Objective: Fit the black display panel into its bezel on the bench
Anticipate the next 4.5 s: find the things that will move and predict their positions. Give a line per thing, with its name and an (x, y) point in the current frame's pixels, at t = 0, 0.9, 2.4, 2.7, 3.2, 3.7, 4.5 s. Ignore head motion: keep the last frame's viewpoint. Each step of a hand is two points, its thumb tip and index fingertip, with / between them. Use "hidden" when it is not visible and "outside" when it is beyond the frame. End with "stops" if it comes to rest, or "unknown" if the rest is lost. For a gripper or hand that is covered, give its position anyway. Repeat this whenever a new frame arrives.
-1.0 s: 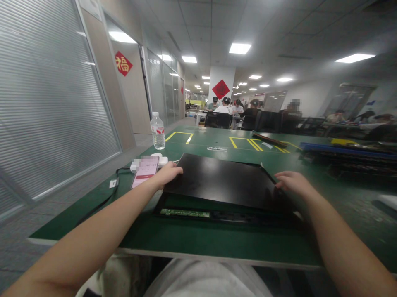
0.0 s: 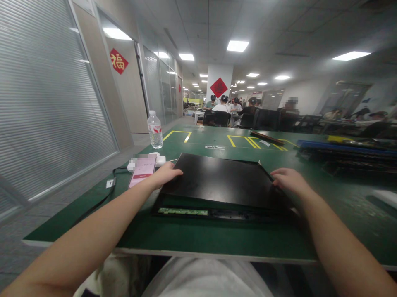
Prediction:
left hand: (184, 173)/(182, 173) (185, 174)/(182, 173) (185, 172)/(179, 165) (184, 172)/(181, 166) (185, 174)/(180, 168) (186, 173)/(181, 168) (183, 166)/(179, 163)

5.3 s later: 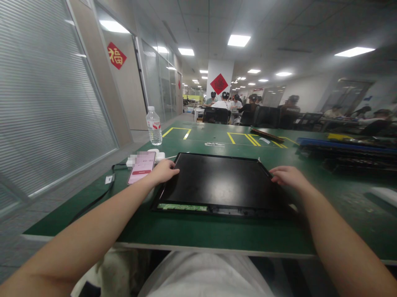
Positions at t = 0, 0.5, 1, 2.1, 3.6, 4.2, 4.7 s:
left hand: (180, 171)/(177, 173) (180, 171)/(176, 174) (174, 172)/(177, 174) (177, 203)/(194, 180) (184, 175)/(188, 174) (179, 171)/(183, 166) (169, 173)/(178, 166)

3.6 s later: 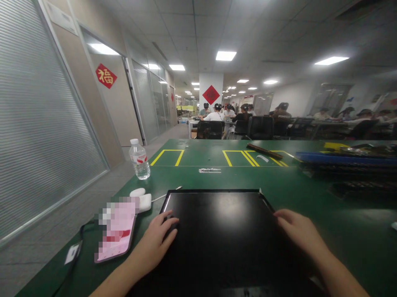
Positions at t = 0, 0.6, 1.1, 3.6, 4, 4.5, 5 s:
black display panel: (217, 233) (215, 229) (216, 225) (216, 213) (217, 221) (217, 224) (218, 225)
black bezel frame with green strip: (220, 291) (220, 291) (220, 291) (221, 264) (222, 284) (224, 292) (224, 292)
left hand: (174, 230)/(180, 223) (169, 221)/(173, 211) (157, 223)/(168, 209) unknown

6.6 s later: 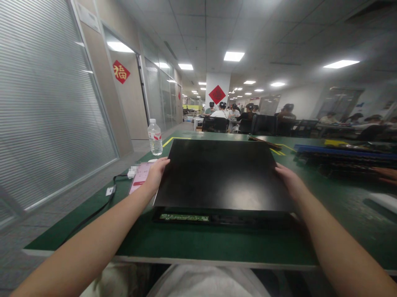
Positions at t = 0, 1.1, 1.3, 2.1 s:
black display panel: (222, 173) hidden hidden (288, 171)
left hand: (172, 161)/(173, 159) (175, 158)/(183, 165) (177, 159)/(184, 166) (189, 173)/(190, 176)

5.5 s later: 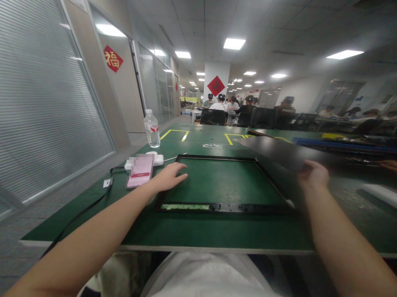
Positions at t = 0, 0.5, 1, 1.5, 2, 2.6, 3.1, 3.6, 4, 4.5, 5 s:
black display panel: (285, 153) (249, 155) (234, 159) (228, 154) (225, 167) (225, 170) stops
left hand: (188, 175)/(188, 169) (182, 158)/(183, 158) (184, 161)/(181, 156) (181, 160)/(175, 153) (187, 171)/(181, 162) (187, 174)/(185, 164) (188, 175)/(186, 166) (188, 177)/(186, 167) stops
right hand: (304, 163)/(309, 161) (299, 161)/(302, 157) unknown

